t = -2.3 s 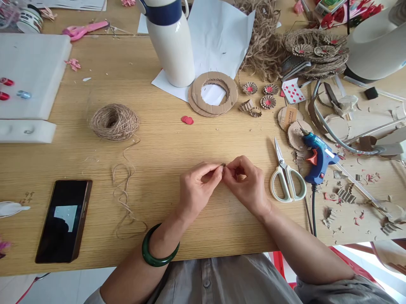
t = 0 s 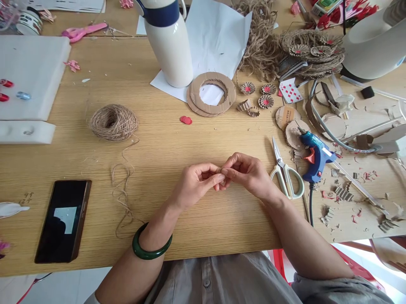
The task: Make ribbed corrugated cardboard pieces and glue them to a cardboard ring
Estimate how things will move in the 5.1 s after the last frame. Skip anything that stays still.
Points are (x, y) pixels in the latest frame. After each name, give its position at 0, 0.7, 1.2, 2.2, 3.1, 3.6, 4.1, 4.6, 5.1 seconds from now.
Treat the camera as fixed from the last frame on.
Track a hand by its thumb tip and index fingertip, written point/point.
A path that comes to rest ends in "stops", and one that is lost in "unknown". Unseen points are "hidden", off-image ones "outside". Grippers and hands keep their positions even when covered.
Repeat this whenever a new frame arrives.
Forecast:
small ribbed cardboard strip: (221, 171) (220, 167) (217, 165) (222, 159) (222, 164) (214, 161) (221, 172) stops
blue hot glue gun: (317, 154) (317, 154) (317, 154) (317, 154) (317, 154) (317, 154) (319, 156) (359, 149) (385, 146)
left hand: (226, 176)/(226, 179) (222, 168)/(221, 177) (216, 165)/(217, 175) (219, 164)/(218, 162) (216, 165)/(218, 163) (210, 162)/(208, 157) (215, 167)/(219, 160) stops
right hand: (221, 172)/(227, 171) (222, 161)/(221, 166) (221, 162)/(217, 167) (226, 161)/(229, 160) (227, 159)/(225, 161) (220, 164)/(221, 162) (318, 162)/(325, 169) (346, 166)/(341, 160) (378, 166)/(381, 153)

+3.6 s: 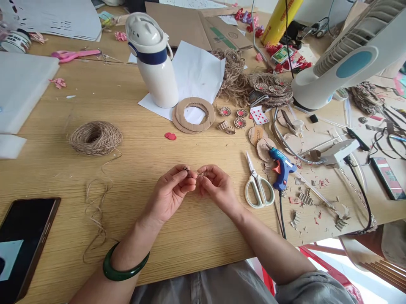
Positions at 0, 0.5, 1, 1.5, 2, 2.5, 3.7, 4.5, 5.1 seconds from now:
small ribbed cardboard strip: (193, 173) (199, 182) (197, 184) (197, 184) (199, 183) (200, 184) (192, 175) (191, 173) (190, 173)
blue hot glue gun: (283, 166) (283, 167) (306, 161) (319, 159) outside (351, 142) (242, 176) (238, 181) (237, 180)
left hand: (190, 174)/(188, 170) (194, 178)/(198, 172) (194, 178)/(197, 174) (194, 178)/(197, 174) (194, 178)/(197, 173) (195, 179)/(197, 173) (190, 170)/(190, 169) stops
right hand: (199, 175)/(201, 174) (281, 172)/(288, 178) (299, 174)/(297, 170) (317, 173)/(317, 164) (357, 163)/(356, 147) (326, 159)/(327, 154) (235, 192)/(226, 189) (230, 197)/(225, 194) (228, 196)/(226, 197)

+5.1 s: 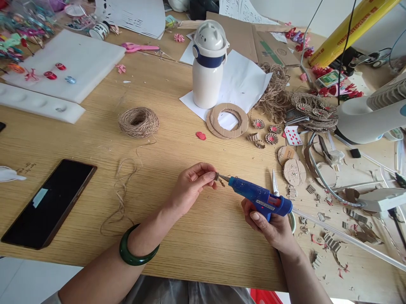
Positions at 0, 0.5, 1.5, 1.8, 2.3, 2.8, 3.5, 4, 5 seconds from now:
blue hot glue gun: (262, 199) (258, 199) (260, 199) (258, 200) (262, 199) (265, 197) (358, 199) (326, 202) (307, 195)
right hand: (250, 214)/(245, 213) (248, 214)/(244, 213) (249, 214)/(245, 213) (247, 215)/(245, 216) (250, 213)/(246, 212) (252, 211)/(248, 210) (350, 200)/(332, 200) (318, 205)/(312, 211) (233, 180)/(227, 180)

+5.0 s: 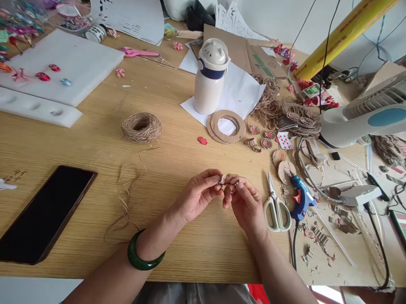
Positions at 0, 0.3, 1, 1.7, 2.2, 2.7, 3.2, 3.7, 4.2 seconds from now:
left hand: (220, 179)/(222, 176) (224, 182)/(225, 180) (227, 184)/(226, 184) stops

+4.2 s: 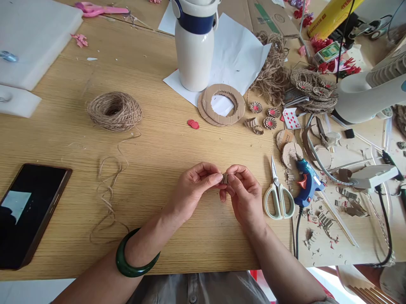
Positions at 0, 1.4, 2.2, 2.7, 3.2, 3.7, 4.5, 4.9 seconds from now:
left hand: (224, 175)/(219, 176) (223, 175)/(220, 174) (219, 171)/(218, 170) (220, 172)/(222, 168) (218, 172)/(219, 171) (218, 169)/(218, 164) (223, 178)/(222, 165) (225, 185)/(224, 166)
right hand: (229, 174)/(228, 173) (227, 174)/(226, 170) (220, 176)/(222, 170) (221, 177)/(224, 169) (225, 173)/(226, 165) (222, 174)/(220, 174) (227, 174)/(219, 182) (224, 178)/(220, 185)

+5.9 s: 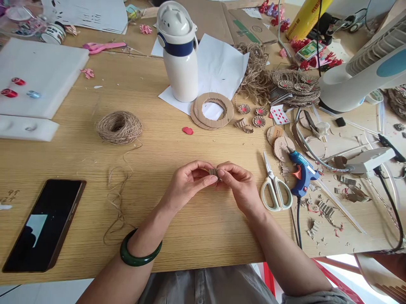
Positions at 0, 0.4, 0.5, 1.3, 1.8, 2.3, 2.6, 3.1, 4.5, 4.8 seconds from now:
small ribbed cardboard strip: (214, 172) (217, 174) (217, 175) (213, 170) (215, 174) (215, 174) (218, 169) (264, 131) (261, 135) (261, 135)
white-handled scissors: (273, 184) (273, 184) (273, 184) (273, 184) (273, 184) (273, 184) (273, 184) (273, 184) (311, 193) (341, 219)
left hand: (217, 178)/(213, 172) (217, 173)/(214, 174) (216, 173)/(214, 173) (212, 169)/(213, 170) (213, 170)/(216, 171) (214, 170)/(215, 171) (211, 166)/(212, 160) (193, 155)/(194, 158) (204, 168)/(200, 171) (204, 168)/(201, 166)
right hand: (218, 170)/(217, 177) (220, 168)/(219, 171) (219, 168)/(218, 171) (216, 171)/(214, 170) (219, 169)/(213, 168) (216, 172)/(217, 174) (222, 166)/(222, 169) (270, 132)/(268, 131) (316, 204)/(317, 191) (350, 238)/(352, 226)

